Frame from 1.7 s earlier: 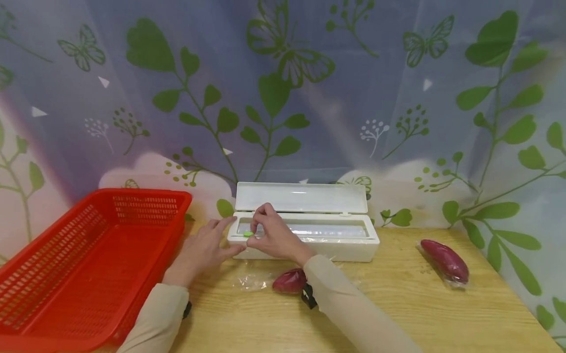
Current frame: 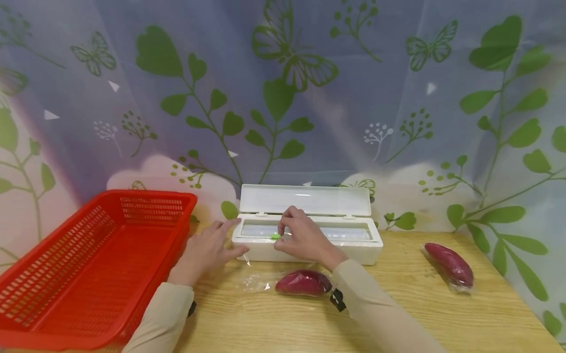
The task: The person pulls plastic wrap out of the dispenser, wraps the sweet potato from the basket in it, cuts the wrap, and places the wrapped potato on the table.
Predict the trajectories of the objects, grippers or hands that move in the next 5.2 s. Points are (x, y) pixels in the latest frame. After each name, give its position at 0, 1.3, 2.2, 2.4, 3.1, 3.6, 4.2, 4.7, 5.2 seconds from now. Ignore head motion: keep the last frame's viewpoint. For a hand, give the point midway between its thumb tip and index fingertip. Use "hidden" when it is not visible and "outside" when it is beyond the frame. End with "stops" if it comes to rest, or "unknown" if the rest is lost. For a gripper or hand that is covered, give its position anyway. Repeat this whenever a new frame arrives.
green slide cutter: (275, 237) (299, 238) (305, 239) (307, 239) (344, 239) (350, 240) (370, 240) (372, 240) (377, 241)
right hand: (282, 237) (305, 239) (310, 239) (312, 239) (347, 239) (355, 240) (371, 239) (374, 239) (377, 238)

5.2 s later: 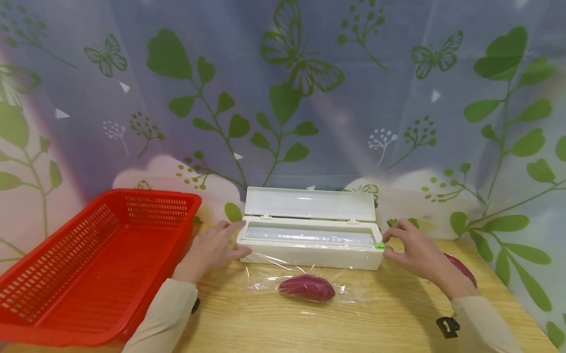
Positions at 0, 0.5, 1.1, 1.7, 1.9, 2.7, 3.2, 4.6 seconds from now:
sheet of clear plastic wrap: (308, 276) (307, 271) (309, 278) (306, 300) (306, 300) (304, 287) (307, 290) (308, 291)
left hand: (250, 232) (252, 240) (254, 253) (242, 289) (245, 297) (262, 274) (278, 276) (284, 279)
right hand: (380, 243) (359, 247) (368, 265) (363, 308) (355, 307) (345, 300) (336, 289) (330, 283)

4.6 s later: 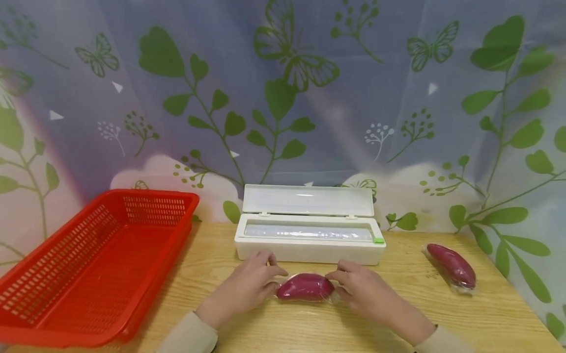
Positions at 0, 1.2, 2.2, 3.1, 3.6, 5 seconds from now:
purple sweet potato: (305, 287) (306, 293) (310, 291) (309, 292) (308, 289) (324, 283)
sheet of clear plastic wrap: (306, 288) (306, 293) (310, 291) (308, 292) (308, 290) (324, 283)
left hand: (283, 276) (286, 293) (291, 284) (296, 285) (297, 280) (289, 271)
right hand: (329, 280) (316, 288) (317, 285) (316, 285) (319, 286) (326, 280)

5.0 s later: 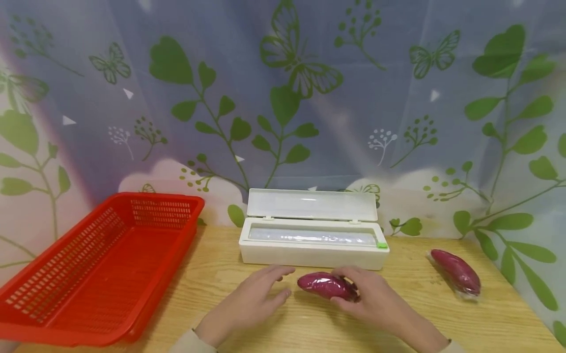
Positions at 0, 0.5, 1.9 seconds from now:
purple sweet potato: (327, 286) (369, 292) (423, 268)
sheet of clear plastic wrap: (327, 286) (369, 292) (423, 268)
left hand: (293, 274) (267, 282) (248, 279)
right hand: (329, 284) (367, 291) (420, 269)

